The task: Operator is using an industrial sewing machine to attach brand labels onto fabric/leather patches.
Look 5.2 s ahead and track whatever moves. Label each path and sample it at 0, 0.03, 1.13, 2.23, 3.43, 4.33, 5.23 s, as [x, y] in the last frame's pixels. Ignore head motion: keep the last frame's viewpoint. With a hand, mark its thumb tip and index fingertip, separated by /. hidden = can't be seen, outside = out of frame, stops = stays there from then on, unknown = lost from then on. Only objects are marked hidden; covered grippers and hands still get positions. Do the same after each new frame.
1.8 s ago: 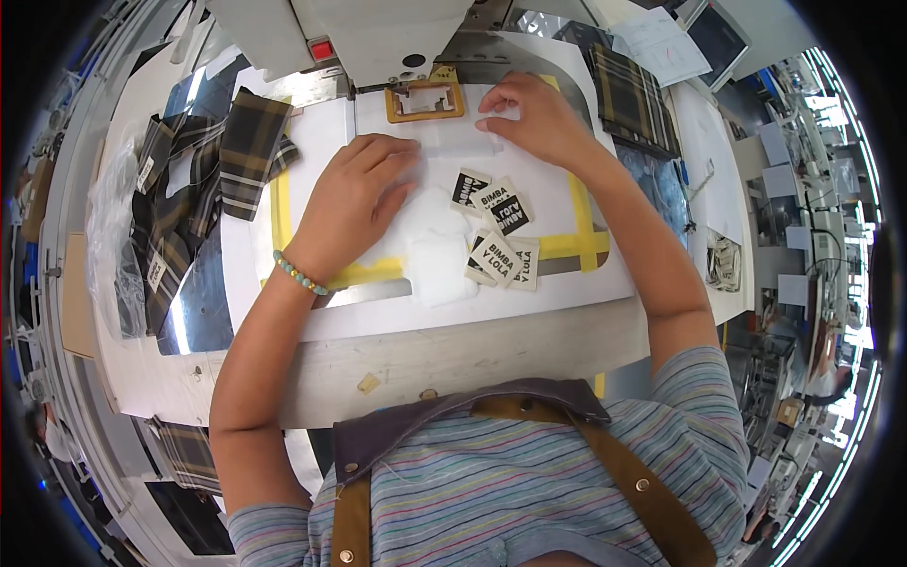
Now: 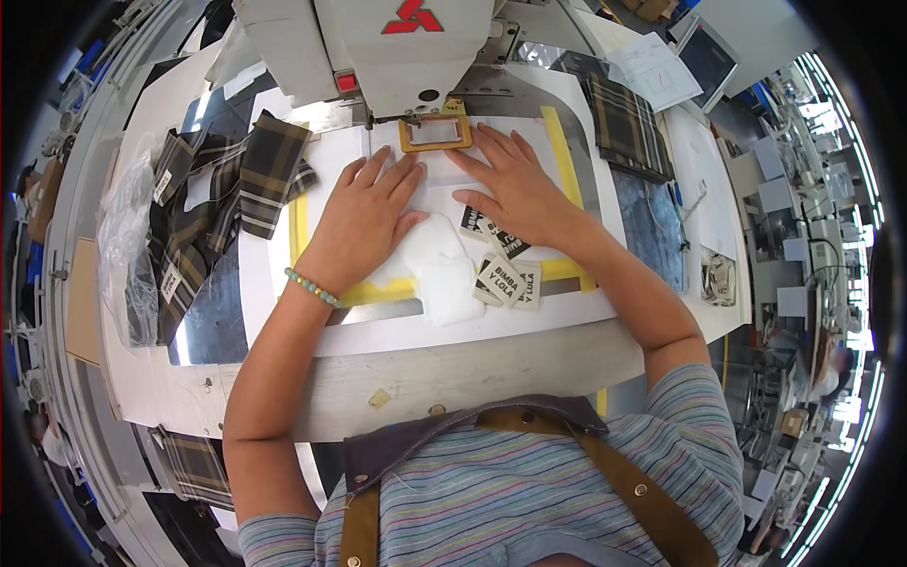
dark plaid fabric piece: [628, 125] [628, 125] [628, 125] [618, 110] [612, 85] [514, 148] [473, 150]
left hand: [419, 213]/[419, 167] [419, 213]/[419, 167] [407, 214]/[410, 162] [378, 215]/[385, 188] [381, 215]/[390, 185] [461, 200]/[462, 195] [402, 194]/[412, 181]
right hand: [458, 198]/[451, 153] [459, 198]/[452, 153] [518, 154]/[516, 136] [619, 146]/[616, 140] [601, 118]/[601, 113] [544, 152]/[550, 128] [519, 103]/[517, 92]

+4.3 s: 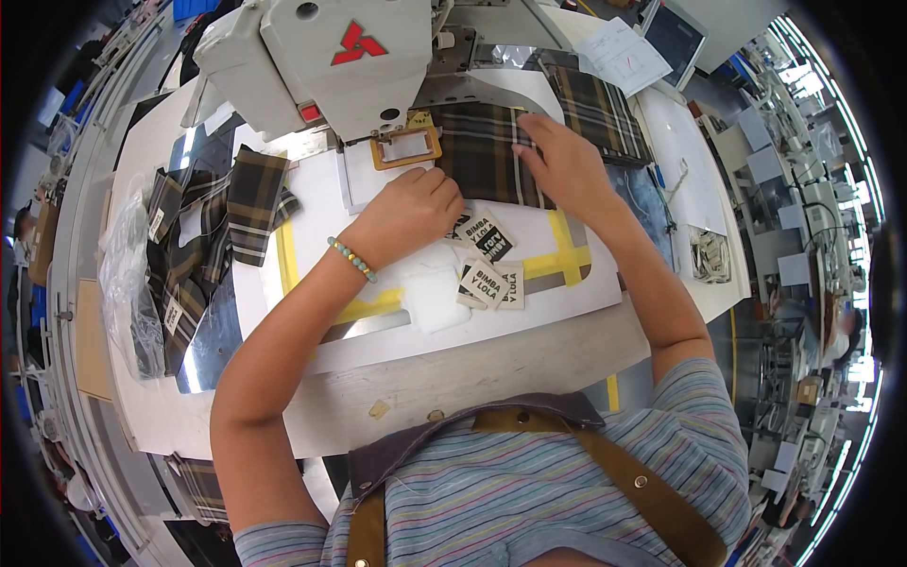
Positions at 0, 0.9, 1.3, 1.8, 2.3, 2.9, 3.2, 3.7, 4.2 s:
dark plaid fabric piece: [486, 152] [447, 159] [409, 165] [409, 164] [408, 163] [407, 167] stops
left hand: [440, 209]/[440, 205] [382, 210]/[391, 197] [351, 213]/[356, 197] [356, 221]/[363, 195] [361, 229]/[358, 192] [359, 232]/[357, 193] [344, 226]/[341, 193] [359, 235]/[356, 201] [358, 236]/[354, 204]
right hand: [517, 152]/[521, 128] [488, 106]/[486, 96] [476, 180]/[465, 141] [457, 151]/[456, 113] [451, 148]/[439, 115] [489, 192]/[464, 170] [498, 190]/[466, 170] [494, 195]/[470, 178] [492, 196]/[472, 180]

